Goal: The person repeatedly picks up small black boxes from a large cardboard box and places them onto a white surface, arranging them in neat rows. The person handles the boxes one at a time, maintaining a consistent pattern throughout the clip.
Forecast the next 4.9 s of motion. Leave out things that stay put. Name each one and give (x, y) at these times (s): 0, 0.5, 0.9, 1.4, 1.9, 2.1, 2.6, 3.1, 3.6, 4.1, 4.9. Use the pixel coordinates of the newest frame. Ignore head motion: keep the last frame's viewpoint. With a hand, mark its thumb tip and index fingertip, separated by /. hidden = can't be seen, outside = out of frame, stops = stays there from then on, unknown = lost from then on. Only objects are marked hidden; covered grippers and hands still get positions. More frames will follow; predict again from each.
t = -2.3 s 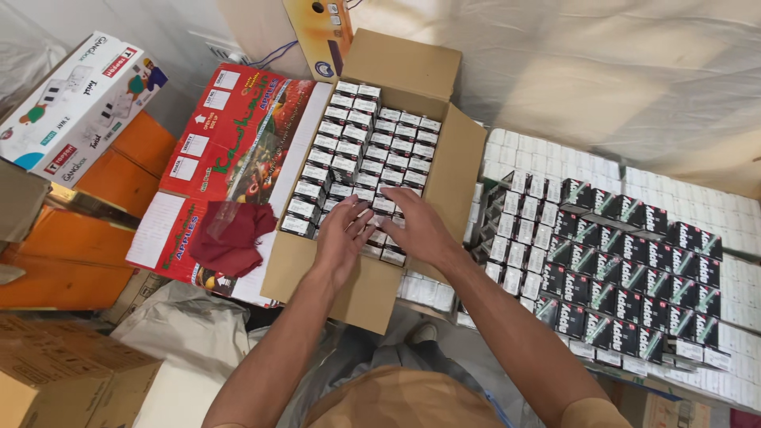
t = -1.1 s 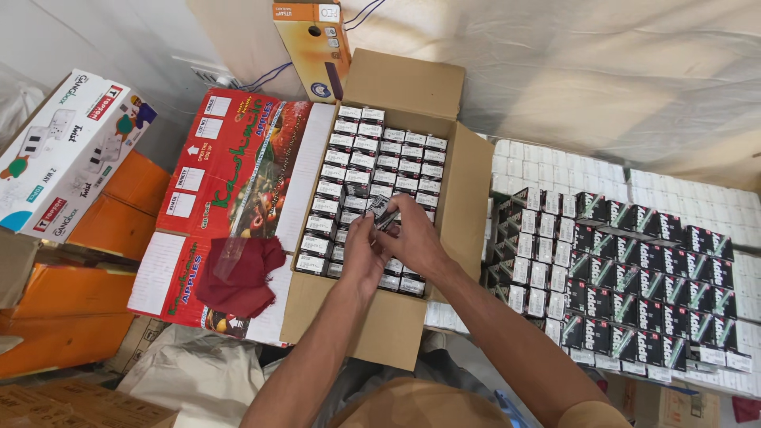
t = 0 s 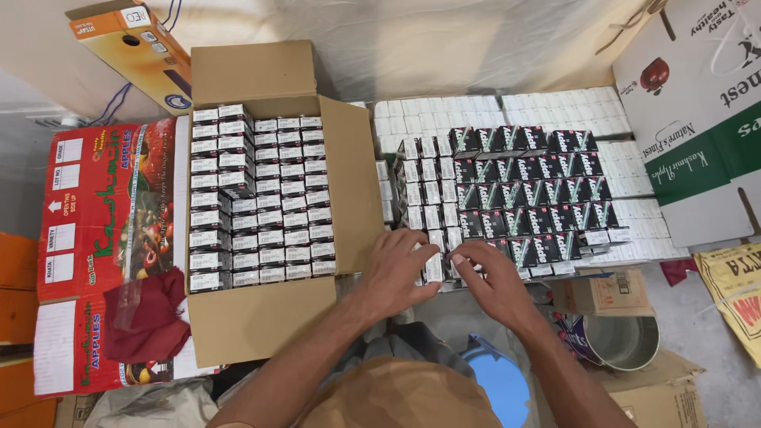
small black box with white label: (233, 182) (233, 182) (233, 182) (233, 182) (233, 182) (233, 182) (233, 182) (233, 182) (227, 185) (237, 201) (303, 211)
left hand: (440, 281)/(438, 251) (445, 286)/(442, 258) (445, 283)/(445, 255) (444, 285)/(443, 253) (442, 285)/(442, 255) (441, 287)/(442, 254) (381, 253)/(379, 224) (241, 214)/(228, 194) (206, 202)/(212, 202) (217, 207)/(248, 208) (307, 223)/(255, 183)
right hand: (456, 257)/(448, 257) (466, 269)/(462, 257) (459, 284)/(462, 242) (433, 286)/(457, 239) (436, 285)/(456, 240) (435, 287)/(456, 242) (396, 265)/(396, 230) (263, 222)/(249, 194) (240, 206)/(226, 180) (237, 214)/(233, 195) (334, 240)/(326, 200)

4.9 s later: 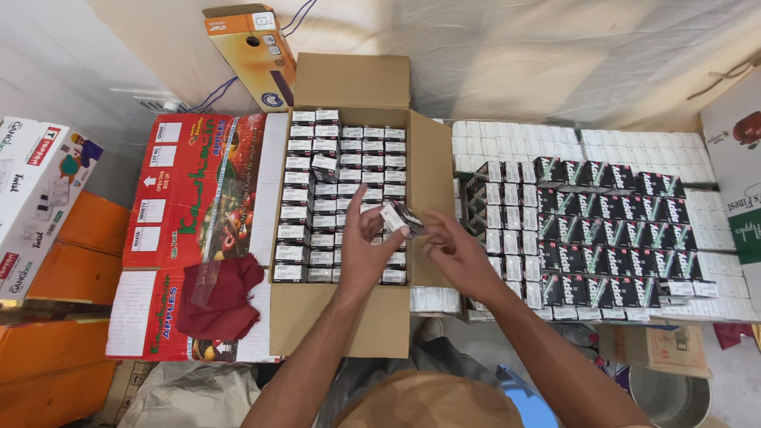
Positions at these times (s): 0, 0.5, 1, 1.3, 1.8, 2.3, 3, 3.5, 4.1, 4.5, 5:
small black box with white label: (400, 219) (481, 296) stops
small black box with white label: (325, 166) (325, 166) (325, 166) (325, 166) (325, 166) (325, 166) (325, 166) (325, 166) (344, 172) (420, 179) (559, 206)
left hand: (409, 232)/(362, 187) (489, 314)/(495, 279) (497, 318)/(502, 288) (502, 321)/(497, 271) (504, 313)/(495, 269) (508, 318)/(497, 269) (444, 256)/(419, 219) (314, 180)/(320, 181) (323, 178)/(323, 169) (433, 182)/(429, 170) (551, 198)/(533, 181)
right hand: (429, 252)/(425, 212) (523, 286)/(514, 272) (514, 313)/(513, 289) (501, 321)/(517, 277) (508, 312)/(529, 271) (510, 314)/(527, 275) (466, 250)/(469, 225) (347, 181)/(348, 156) (338, 175)/(350, 161) (422, 195)/(433, 180) (564, 218)/(588, 193)

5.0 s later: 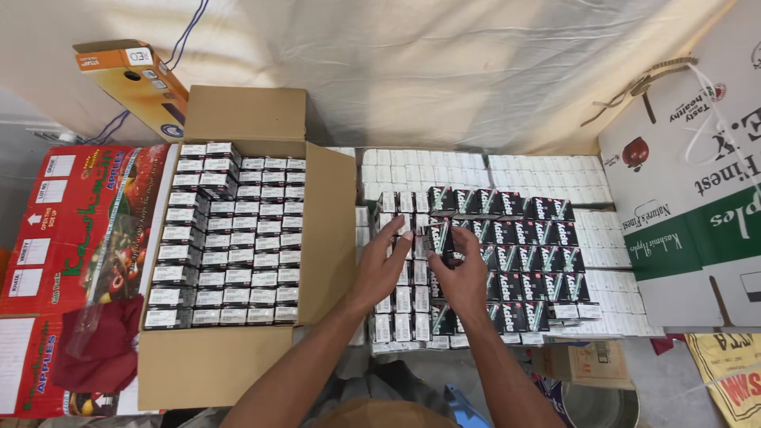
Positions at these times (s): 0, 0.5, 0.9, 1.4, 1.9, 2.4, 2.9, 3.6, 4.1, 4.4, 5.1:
small black box with white label: (215, 183) (215, 183) (215, 183) (215, 183) (215, 183) (215, 183) (215, 202) (265, 207) (386, 227) (440, 247) (469, 227)
left hand: (410, 235)/(404, 216) (430, 264)/(432, 232) (432, 265)/(434, 232) (420, 261)/(421, 229) (327, 243)/(322, 216) (216, 229)/(201, 203) (198, 207)/(215, 206) (235, 198)/(244, 197) (374, 227)/(371, 208) (431, 248)/(420, 229) (453, 213)/(458, 187)
right hand: (432, 252)/(457, 226) (447, 244)/(450, 228) (448, 241)/(450, 227) (447, 239)/(449, 223) (332, 231)/(325, 210) (215, 202)/(215, 176) (217, 214)/(216, 202) (255, 227)/(266, 187) (387, 245)/(403, 211) (425, 265)/(452, 224) (475, 247)/(480, 226)

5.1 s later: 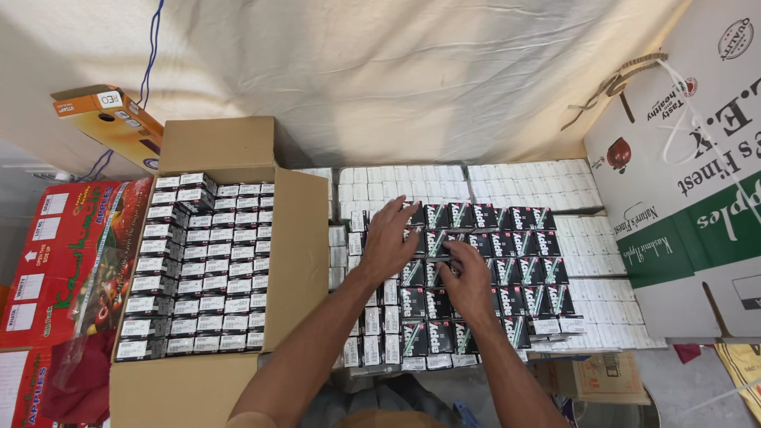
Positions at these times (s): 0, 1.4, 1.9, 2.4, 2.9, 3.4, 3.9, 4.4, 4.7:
small black box with white label: (191, 197) (191, 197) (191, 197) (187, 201) (199, 218) (226, 235) (320, 275) (410, 279) (410, 275)
left hand: (414, 231)/(418, 205) (330, 230)/(339, 204) (219, 256)/(222, 235) (160, 222)/(164, 215) (171, 215)/(186, 217) (190, 220)/(216, 232) (313, 246)/(316, 268) (384, 290)/(389, 269) (388, 298)/(391, 278)
right hand: (440, 264)/(444, 243) (364, 244)/(362, 226) (241, 246)/(239, 227) (185, 212)/(184, 189) (194, 236)/(194, 229) (218, 257)/(222, 220) (297, 300)/(310, 252) (396, 301)/(417, 262) (408, 299)/(419, 269)

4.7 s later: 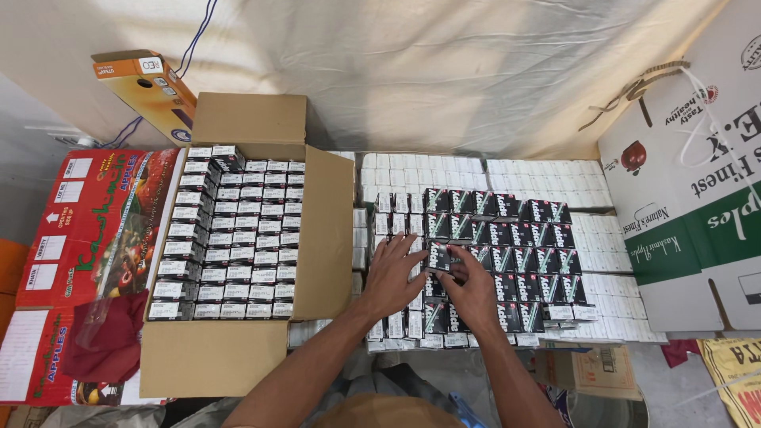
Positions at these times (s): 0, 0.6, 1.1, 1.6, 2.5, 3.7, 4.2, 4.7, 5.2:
small black box with white label: (226, 155) (226, 155) (226, 155) (226, 155) (219, 159) (298, 192) (407, 234) (464, 256) (463, 257)
left hand: (424, 273)/(426, 255) (427, 276)/(426, 255) (407, 258)/(408, 235) (291, 232)/(293, 216) (169, 159)/(195, 155) (284, 192)/(281, 176) (402, 227)/(399, 212) (439, 263)/(446, 238) (442, 274)/(432, 233)
right hand: (441, 276)/(452, 249) (443, 273)/(446, 251) (443, 266)/(442, 247) (329, 247)/(326, 224) (206, 174)/(208, 147) (276, 206)/(287, 174) (386, 259)/(411, 220) (452, 271)/(482, 258) (463, 276)/(474, 264)

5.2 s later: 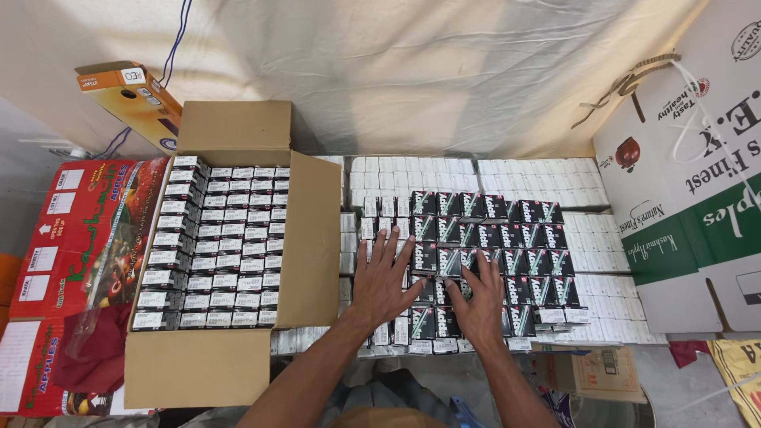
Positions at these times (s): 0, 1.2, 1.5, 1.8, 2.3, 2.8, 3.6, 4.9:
small black box with white label: (149, 320) (149, 320) (149, 320) (149, 320) (148, 322) (160, 320) (304, 277) (425, 288)
left hand: (424, 279)/(414, 238) (388, 273)/(383, 235) (321, 280)/(315, 250) (218, 299)/(209, 272) (134, 331)/(124, 324) (138, 333)/(163, 323) (291, 266)/(310, 268) (414, 321)/(410, 296)
right hand: (447, 280)/(459, 268) (433, 278)/(440, 250) (339, 279)/(334, 260) (235, 306)/(223, 291) (171, 333)/(175, 315) (157, 332)/(186, 308) (300, 294)/(322, 260) (432, 308)/(432, 296)

